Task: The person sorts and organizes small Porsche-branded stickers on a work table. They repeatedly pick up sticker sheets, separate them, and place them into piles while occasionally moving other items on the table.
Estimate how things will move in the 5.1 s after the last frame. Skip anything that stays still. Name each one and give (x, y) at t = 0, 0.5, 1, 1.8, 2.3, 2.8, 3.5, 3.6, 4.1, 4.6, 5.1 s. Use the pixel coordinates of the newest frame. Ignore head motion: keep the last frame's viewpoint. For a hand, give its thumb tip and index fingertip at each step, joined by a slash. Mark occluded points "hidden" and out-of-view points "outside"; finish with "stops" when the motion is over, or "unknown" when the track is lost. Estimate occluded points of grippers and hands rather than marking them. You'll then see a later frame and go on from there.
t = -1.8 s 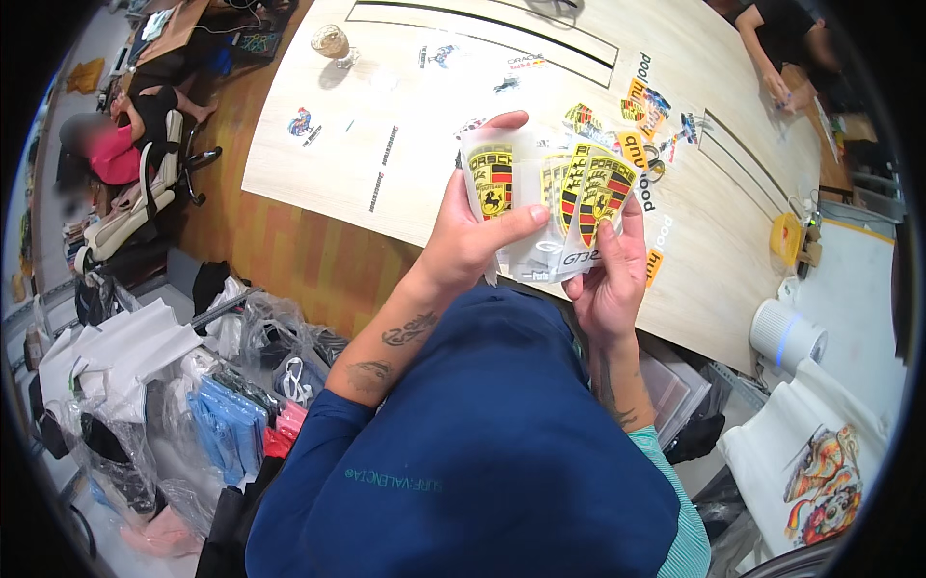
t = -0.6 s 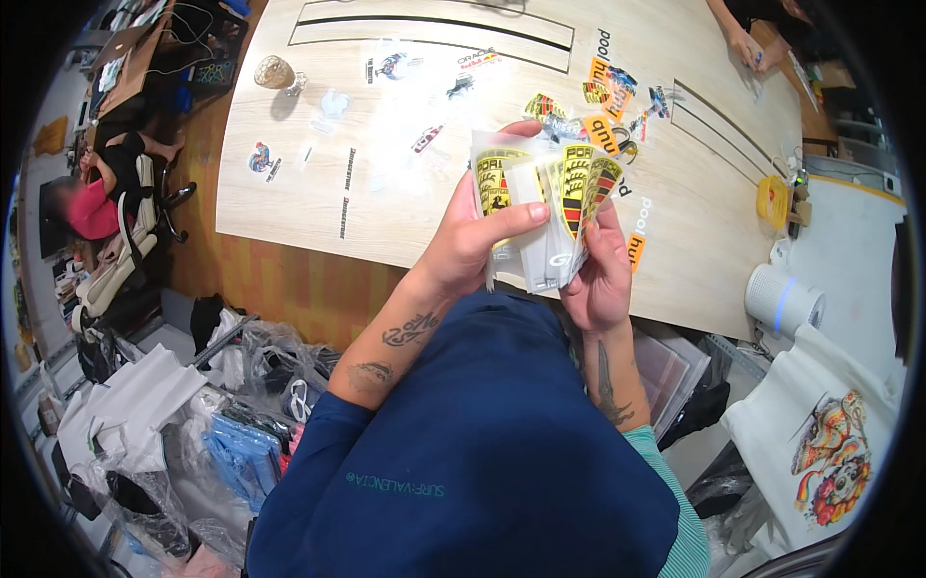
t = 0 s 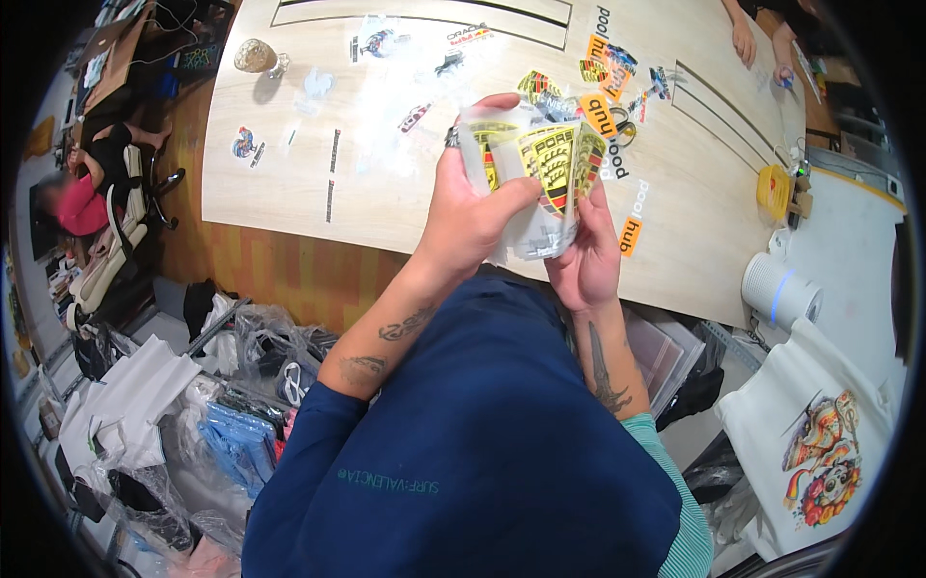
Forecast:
stack of Porsche crest stickers: (518, 176) (510, 188) (502, 190) (527, 190) (484, 218) (444, 205) (399, 173) (399, 177) (409, 194) (391, 228) (441, 253)
small bunch of Porsche GT3RS stickers: (579, 171) (603, 201) (604, 232) (719, 188) (700, 184) stops
Porsche crest sticker: hidden hidden hidden (547, 84) (547, 84) (547, 84) (550, 68) (551, 67) (513, 155) (542, 138) (527, 229)
left hand: (540, 189)/(518, 105) (555, 209)/(514, 117) (543, 216)/(514, 126) (553, 184)/(519, 128) (500, 207)/(455, 166) (457, 193)/(415, 167) (414, 158)/(380, 131) (411, 160)/(379, 133) (427, 182)/(395, 145) (373, 228)/(363, 151) (428, 255)/(411, 155)
right hand: (584, 195)/(575, 161) (603, 228)/(602, 202) (598, 261)/(604, 239) (713, 204)/(711, 204) (559, 101)/(568, 84) (531, 149)/(534, 124) (552, 73)/(554, 75) (555, 71)/(555, 73) (525, 146)/(520, 143) (552, 130)/(548, 126) (558, 161)/(539, 153)

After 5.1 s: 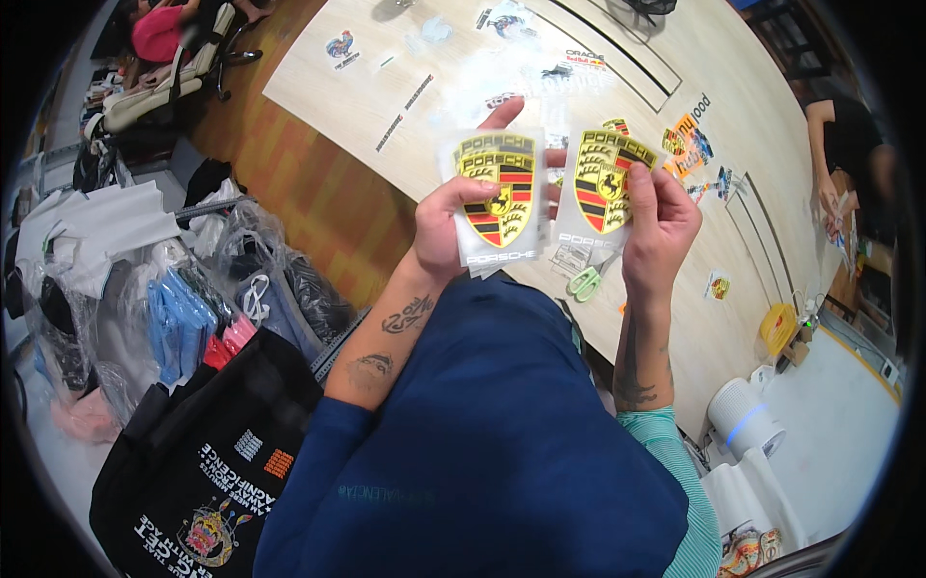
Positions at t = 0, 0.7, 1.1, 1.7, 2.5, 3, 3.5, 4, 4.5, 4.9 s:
stack of Porsche crest stickers: (496, 195) (511, 201) (482, 179) (487, 144) (500, 124) (529, 156) (530, 180) (571, 204) (581, 212) (565, 223)
Porsche crest sticker: (609, 184) (531, 187) (499, 162) (503, 127) (517, 106) hidden hidden hidden hidden hidden
pair of Porsche crest stickers: (616, 129) (616, 129) (616, 136) (613, 140) (628, 126) (594, 155) (609, 178) (565, 208) hidden hidden
left hand: (488, 185)/(511, 102) (515, 204)/(518, 177) (487, 178)/(489, 157) (491, 142)/(489, 128) (505, 125)/(503, 114) (531, 152)/(536, 138) (526, 179)/(524, 161) (571, 210)/(570, 191) (581, 219)/(576, 200) (574, 215)/(567, 209)
right hand: (635, 168)/(620, 157) (558, 179)/(561, 169) (628, 136)/(625, 120) (626, 141)/(618, 127) (634, 137)/(640, 106) (599, 172)/(625, 135) (608, 198)/(631, 160) (591, 211)/(586, 187) (589, 235)/(576, 219) (602, 217)/(589, 213)

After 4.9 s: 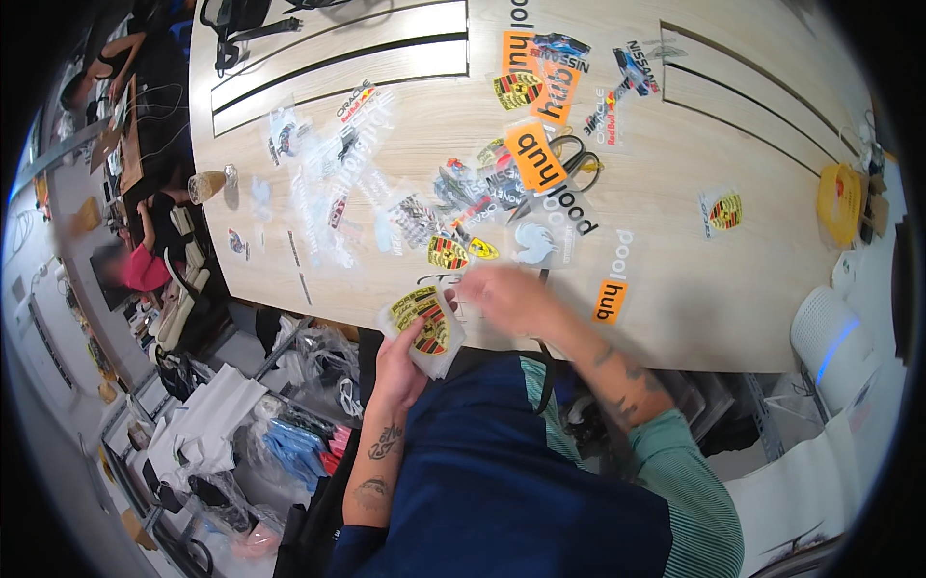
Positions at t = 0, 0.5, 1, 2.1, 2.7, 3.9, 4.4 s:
stack of Porsche crest stickers: (422, 327) (418, 339) (363, 351) (307, 348) (335, 316) (350, 312) (350, 320)
Porsche crest sticker: (517, 91) (508, 79) (431, 160) (332, 355) (730, 228) stops
orange pool hub sticker: (544, 169) (544, 169) (544, 169) (544, 169) (544, 169) (525, 135) (541, 135)
left hand: (420, 320)/(430, 298) (419, 345)/(425, 309) (358, 353)/(370, 315) (303, 354)/(320, 325) (333, 313)/(351, 287) (351, 307)/(364, 286) (349, 316)/(362, 295)
right hand: (471, 280)/(464, 275) (518, 91)/(509, 63) (421, 135)/(441, 130) (348, 356)/(355, 354) (707, 250)/(717, 268) (533, 172)/(515, 150) (530, 171)/(524, 162)

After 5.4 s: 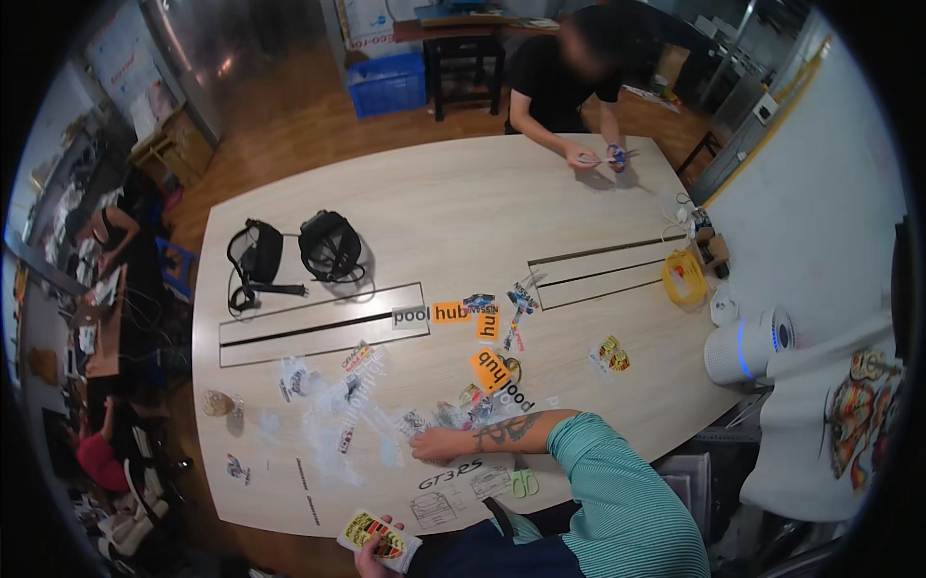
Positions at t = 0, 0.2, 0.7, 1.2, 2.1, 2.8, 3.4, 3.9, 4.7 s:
stack of Porsche crest stickers: (379, 539) (380, 544) (342, 536) (306, 563) (392, 521) (414, 498) (414, 484) (413, 487) (411, 474)
Porsche crest sticker: hidden hidden (352, 546) (293, 565) (387, 525) (405, 484) (409, 470) (407, 473) hidden
yellow Ferrari shield sticker: (457, 442) (457, 442) (457, 442) (457, 442) (457, 442) (457, 442) (438, 444) (426, 461) (426, 461)
left hand: (378, 535)/(377, 520) (377, 541)/(373, 522) (335, 530)/(342, 511) (313, 564)/(308, 545) (388, 527)/(387, 511) (417, 505)/(411, 495) (416, 484)/(409, 475) (416, 489)/(409, 480) (414, 477)/(405, 469)
right hand: (433, 458)/(427, 454) (431, 450)/(429, 447) (357, 533)/(325, 493) (322, 546)/(321, 526) (404, 512)/(414, 506) (421, 506)/(422, 501) (452, 461)/(453, 440) (445, 447)/(456, 417) (448, 454)/(455, 423)

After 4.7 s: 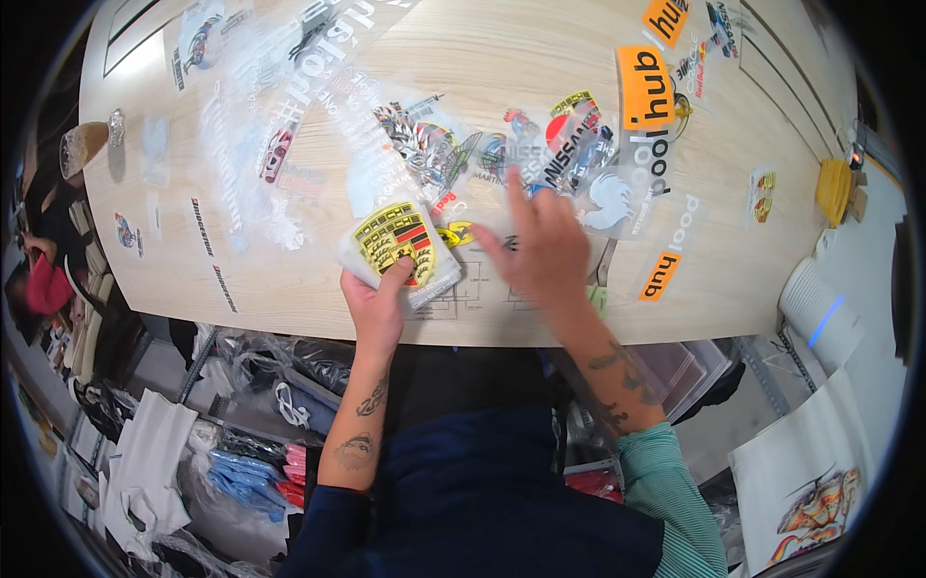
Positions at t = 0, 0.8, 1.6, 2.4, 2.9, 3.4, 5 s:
stack of Porsche crest stickers: (399, 250) (395, 263) (355, 289) (341, 361) (320, 340) (308, 333) (263, 336)
Nissan blue car sticker: (573, 152) (573, 152) (573, 152) (573, 152) (573, 152) (573, 152) (480, 214)
rooster sticker on clear film: (608, 202) (608, 202) (714, 259) (637, 251) (600, 226) (606, 213) (609, 226)
left hand: (405, 259)/(389, 234) (396, 273)/(375, 243) (360, 302)/(339, 262) (352, 379)/(314, 325) (325, 355)/(302, 311) (313, 351)/(291, 303) (263, 344)/(257, 313)
right hand: (484, 226)/(519, 169) (518, 226)/(560, 175) (708, 275)/(715, 214) (583, 256)/(597, 186) (577, 193)/(562, 202) (577, 197)/(558, 220) (511, 163)/(537, 120)

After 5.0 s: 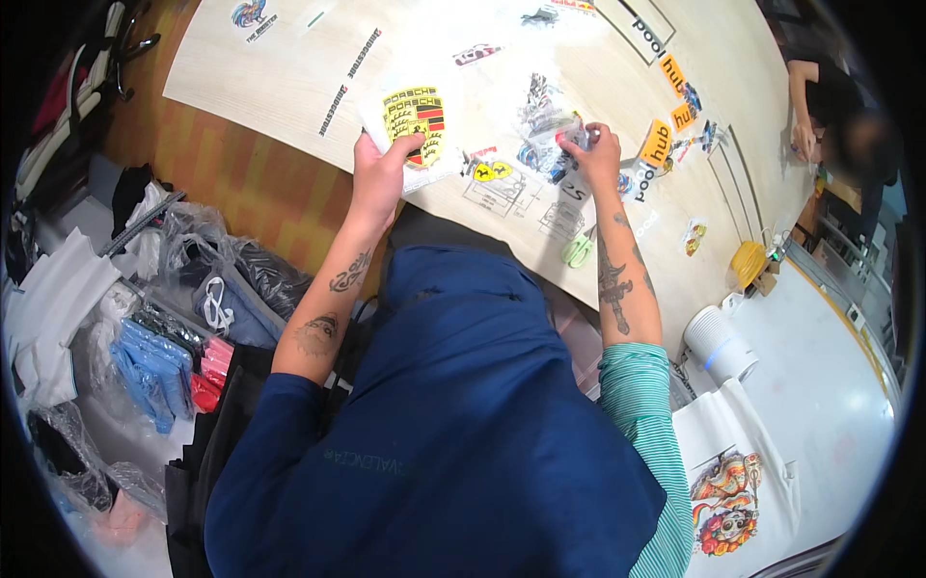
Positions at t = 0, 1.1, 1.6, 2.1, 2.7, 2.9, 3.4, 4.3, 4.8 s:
stack of Porsche crest stickers: (415, 130) (545, 168) (552, 186) (553, 178) (550, 193) (557, 212) (548, 190) (607, 252) (613, 273)
Nissan blue car sticker: (556, 152) (554, 241) (560, 266) (563, 253) (625, 292) (595, 294) (598, 222) (655, 235) (661, 220)
clear sticker with white lettering: hidden (580, 190) (629, 190) (634, 247) (664, 235) (626, 235) (637, 236) (670, 235) hidden
left hand: (420, 133)/(419, 114) (524, 168)/(547, 157) (541, 222)/(557, 182) (548, 219)/(561, 171) (555, 189)/(555, 161) (568, 219)/(569, 187) (571, 199)/(573, 171) (616, 255)/(608, 223) (623, 272)/(610, 243)
right hand: (566, 141)/(589, 127) (544, 267)/(571, 204) (604, 217)/(615, 192) (612, 256)/(606, 235) (656, 252)/(645, 242) (632, 249)/(621, 242) (632, 246)/(625, 228) (646, 229)/(649, 221) (672, 220)/(692, 232)

